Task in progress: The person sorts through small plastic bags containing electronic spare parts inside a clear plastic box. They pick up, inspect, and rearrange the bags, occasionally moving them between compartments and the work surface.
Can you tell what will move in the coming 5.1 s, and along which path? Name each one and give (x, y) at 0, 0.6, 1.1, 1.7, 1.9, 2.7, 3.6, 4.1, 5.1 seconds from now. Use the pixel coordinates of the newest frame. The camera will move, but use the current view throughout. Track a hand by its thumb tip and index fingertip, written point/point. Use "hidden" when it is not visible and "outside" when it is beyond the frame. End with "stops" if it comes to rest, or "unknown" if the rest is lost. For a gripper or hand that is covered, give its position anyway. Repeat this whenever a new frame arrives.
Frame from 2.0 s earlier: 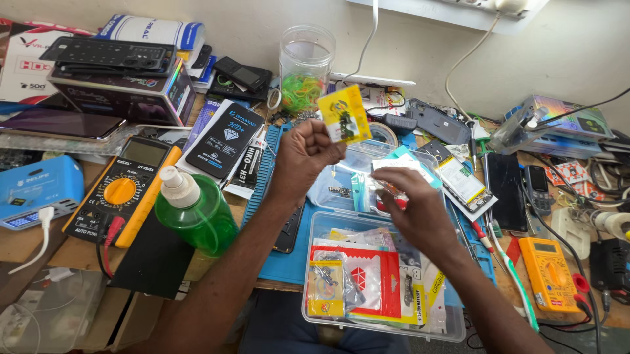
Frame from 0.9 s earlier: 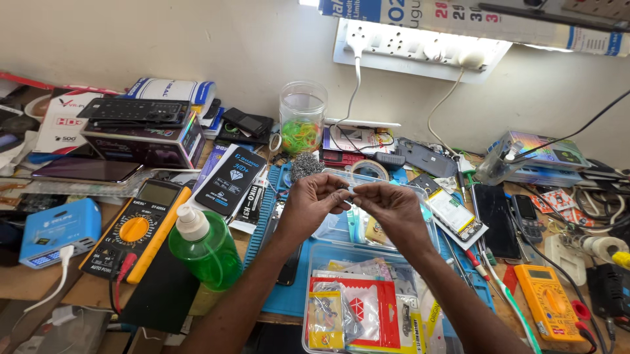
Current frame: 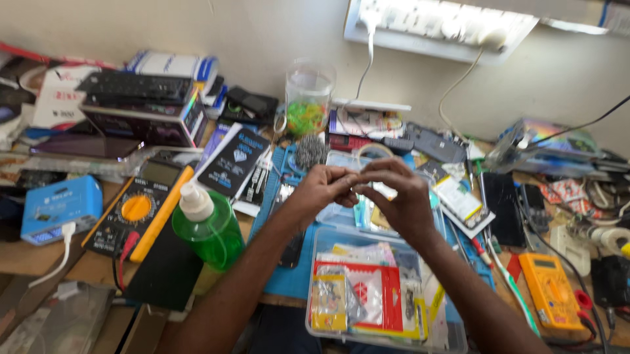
small clear plastic bag: (358, 184) (346, 175) hidden hidden hidden hidden hidden hidden hidden
red packet with diamond logo: (359, 294) (359, 294) (359, 294) (392, 247) (417, 231) (381, 198) stops
clear bag with red lettering: hidden hidden hidden hidden (364, 214) (393, 185) (399, 190) hidden hidden
small white parts packet: hidden hidden hidden hidden (342, 263) (342, 263) (373, 228) (402, 189) (404, 199)
silver antistatic bag: hidden hidden hidden hidden hidden (376, 306) (376, 306) (376, 306) (400, 241)
left hand: (355, 177)/(366, 179) (335, 149)/(334, 129) (345, 152)/(343, 150) (371, 228)/(368, 222) (362, 206)/(363, 203) (377, 178)/(382, 155) (360, 226)/(362, 218) (332, 277)/(341, 253) (365, 250)/(366, 215)
right hand: (359, 192)/(360, 176) (369, 191)/(364, 182) (377, 293)/(382, 257) (416, 251)/(423, 215) (441, 230)/(448, 208) (441, 203)/(454, 181) (387, 229)/(386, 202) (417, 197)/(422, 174) (404, 251)/(400, 241)

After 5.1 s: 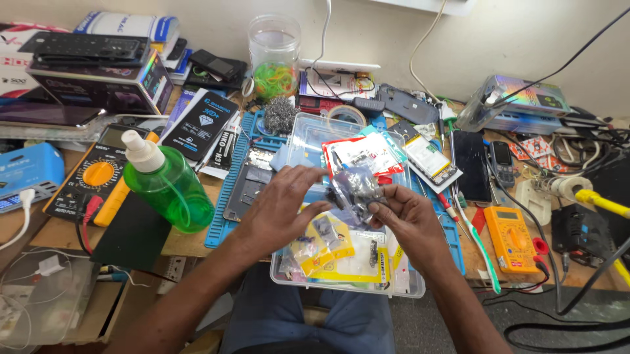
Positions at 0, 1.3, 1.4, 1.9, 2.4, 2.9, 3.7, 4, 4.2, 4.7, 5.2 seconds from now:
silver antistatic bag: (354, 193) (365, 157) stops
yellow packet with clear window: (320, 248) (320, 248) (320, 248) (309, 250) (305, 245) (334, 139) (340, 155) stops
small yellow packet with logo: (338, 239) (338, 239) (338, 239) (338, 239) (338, 239) (338, 239) (349, 203) (346, 193) (351, 204) (345, 200) (350, 189)
left hand: (329, 208)/(327, 173) (314, 199)/(330, 165) (315, 195)/(327, 161) (301, 249)/(310, 234) (295, 239)/(295, 230) (325, 134)/(324, 126) (324, 209)/(327, 201) (322, 198)/(326, 187) (315, 193)/(325, 176) (322, 204)/(325, 199) (321, 198)/(322, 177)
right hand: (372, 209)/(369, 200) (374, 189)/(372, 173) (367, 191)/(364, 176) (345, 214)/(335, 193) (335, 228)/(334, 214) (347, 225)/(344, 209) (357, 211)/(354, 182) (360, 199)/(361, 188) (380, 211)/(364, 206) (379, 207)/(373, 173) (382, 196)/(368, 185)

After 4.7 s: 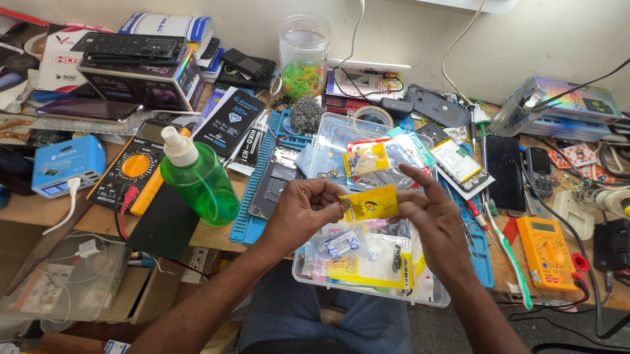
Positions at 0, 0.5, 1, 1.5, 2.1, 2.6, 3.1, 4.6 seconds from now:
small yellow packet with logo: (370, 204) (376, 193) (355, 170) stops
translucent Mi bag with blue handwriting: (340, 246) (340, 246) (340, 246) (358, 222) (352, 213) (364, 207) (364, 207) (387, 160)
left hand: (346, 206)/(348, 201) (345, 200)/(347, 179) (306, 210)/(307, 186) (329, 223)/(330, 191) (343, 219)/(342, 186) (337, 206)/(341, 191) (331, 202)/(337, 174) (326, 227)/(338, 202)
right hand: (403, 213)/(399, 178) (407, 201)/(394, 190) (352, 244)/(344, 209) (375, 220)/(372, 216) (373, 237)/(379, 210) (390, 216)/(401, 179) (399, 237)/(392, 232) (421, 167)/(421, 143)

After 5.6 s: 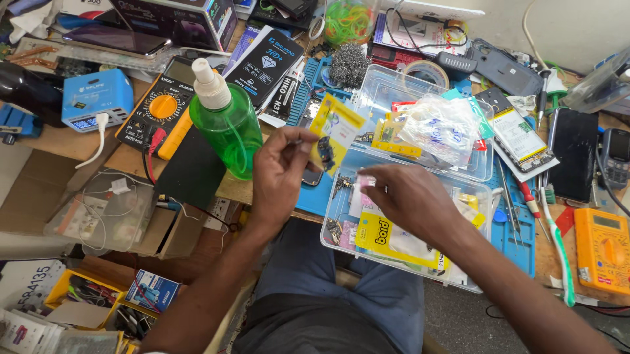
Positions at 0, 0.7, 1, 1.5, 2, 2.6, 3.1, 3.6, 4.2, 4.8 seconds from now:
yellow packet with blue circuit board: (335, 133) (324, 145) (324, 144) (324, 146) (322, 146) (320, 146) (322, 140) (304, 129) (310, 127) (311, 129)
left hand: (312, 142)/(317, 138) (305, 164)/(310, 153) (308, 165)/(312, 155) (308, 164)/(311, 153) (306, 168)/(310, 157) (306, 169)/(310, 157) (305, 166)/(309, 153) (308, 172)/(299, 144) (311, 168)/(305, 143) (314, 169)/(308, 145)
right hand: (365, 192)/(361, 178) (354, 211)/(350, 200) (335, 235)/(340, 218) (335, 238)/(338, 216) (357, 196)/(355, 185) (353, 186)/(355, 173) (370, 187)/(360, 172) (377, 202)/(378, 196) (385, 198)/(375, 190) (387, 213)/(360, 195)

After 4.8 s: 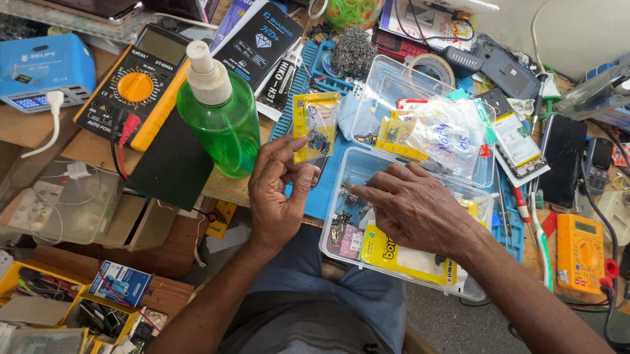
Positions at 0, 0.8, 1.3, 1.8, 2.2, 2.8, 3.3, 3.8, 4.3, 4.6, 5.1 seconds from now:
yellow packet with blue circuit board: (315, 126) (315, 125) (312, 122) (315, 123) (379, 131) (411, 147) (473, 144) (464, 143) stops
pink bubble-wrap packet: hidden hidden (415, 204) (446, 182) (455, 180) (429, 171) (491, 133) (468, 125) stops
large yellow and white 'bold' packet: (408, 254) (408, 254) (408, 254) (408, 254) (408, 254) (408, 254) (408, 254) (408, 254) (391, 136) (359, 134) (368, 152)
small dark circuit board: hidden hidden hidden hidden hidden hidden hidden hidden (425, 235) (425, 235) (477, 213)
left hand: (312, 168)/(306, 141) (311, 168)/(305, 141) (308, 166)/(303, 139) (307, 163)/(303, 134) (356, 172)/(362, 138) (403, 183)/(398, 159) (397, 167)/(399, 139) (371, 198)/(379, 166) (381, 155)/(377, 144) (350, 154)/(346, 136) (361, 167)/(370, 131)
right hand: (384, 216)/(357, 195) (367, 191)/(363, 181) (420, 202)/(408, 182) (457, 188)/(451, 167) (467, 189)/(459, 163) (428, 177)/(459, 139) (498, 131)/(490, 129) (433, 263)/(437, 219) (480, 209)/(477, 190) (413, 275)/(412, 202) (478, 216)/(475, 187)

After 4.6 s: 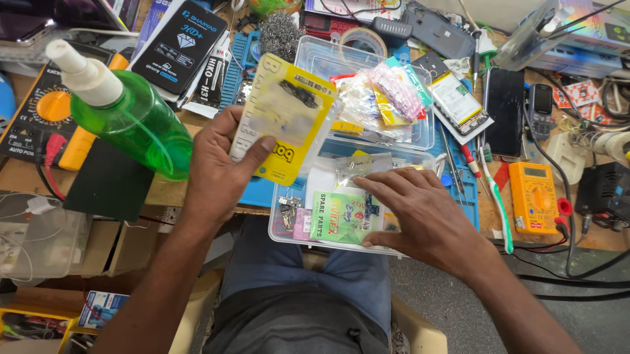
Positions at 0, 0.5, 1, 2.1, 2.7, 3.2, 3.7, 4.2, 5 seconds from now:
large yellow and white 'bold' packet: (283, 119) (293, 134) (269, 129) (295, 118) (306, 130) (274, 114) (295, 126) (297, 123) (299, 111)
green spare parts packet: (345, 218) (345, 218) (345, 218) (345, 218) (392, 174) (284, 123) (297, 134) (299, 134) (306, 123)
clear bag with dark spare part: (360, 170) (360, 170) (355, 174) (301, 153) (310, 147) hidden hidden hidden hidden
white paper packet: hidden hidden hidden hidden (355, 215) (355, 215) (350, 202) (368, 193) (299, 169)
small dark circuit board: (370, 206) (408, 174) (280, 132) (296, 132) hidden hidden hidden hidden hidden
small yellow and clear parts packet: (393, 233) (393, 233) (393, 233) (393, 233) (393, 233) (393, 233) (393, 233) (393, 233) (387, 209)
left hand: (274, 139)/(268, 123) (285, 150)/(285, 112) (264, 138)/(256, 101) (294, 143)/(295, 118) (299, 151)/(312, 142) (275, 134)/(271, 110) (287, 147)/(298, 134) (300, 153)/(304, 132) (294, 149)/(290, 130)
right hand: (367, 246)/(353, 176) (409, 176)/(402, 149) (377, 195)/(367, 153) (361, 212)/(361, 179) (401, 158)/(400, 151) (364, 211)/(370, 176) (359, 213)/(357, 178) (369, 181)/(362, 155) (392, 231)/(393, 199)

